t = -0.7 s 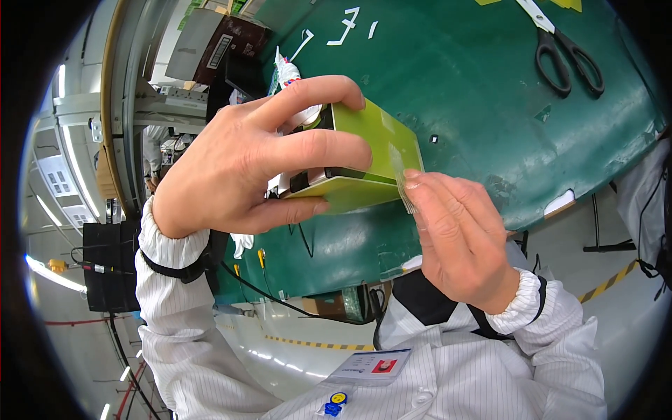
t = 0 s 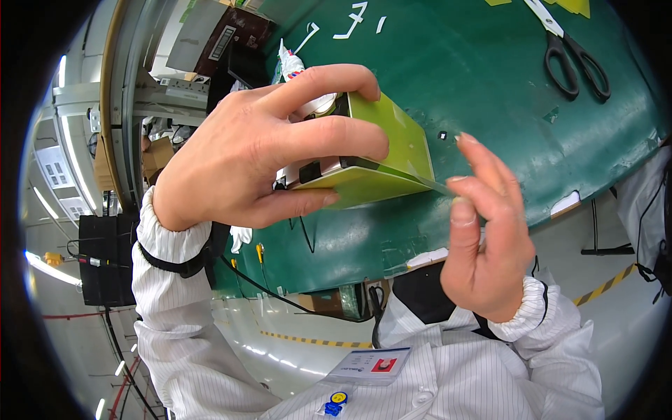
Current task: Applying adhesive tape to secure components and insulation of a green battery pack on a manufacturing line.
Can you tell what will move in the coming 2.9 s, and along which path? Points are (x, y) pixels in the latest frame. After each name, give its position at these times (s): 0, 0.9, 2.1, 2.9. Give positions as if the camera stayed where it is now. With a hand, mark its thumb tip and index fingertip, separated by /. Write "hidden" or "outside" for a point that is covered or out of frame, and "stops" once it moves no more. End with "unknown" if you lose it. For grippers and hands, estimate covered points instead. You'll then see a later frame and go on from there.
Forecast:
strip of clear adhesive tape: (430, 183) (439, 160) (412, 178) (418, 172)
left hand: (318, 197)/(363, 154) (323, 199)/(360, 135) (327, 201)/(359, 135) (336, 193)/(366, 127)
right hand: (450, 202)/(457, 182) (448, 170)/(457, 131) (439, 235)/(441, 130) (463, 198)/(440, 134)

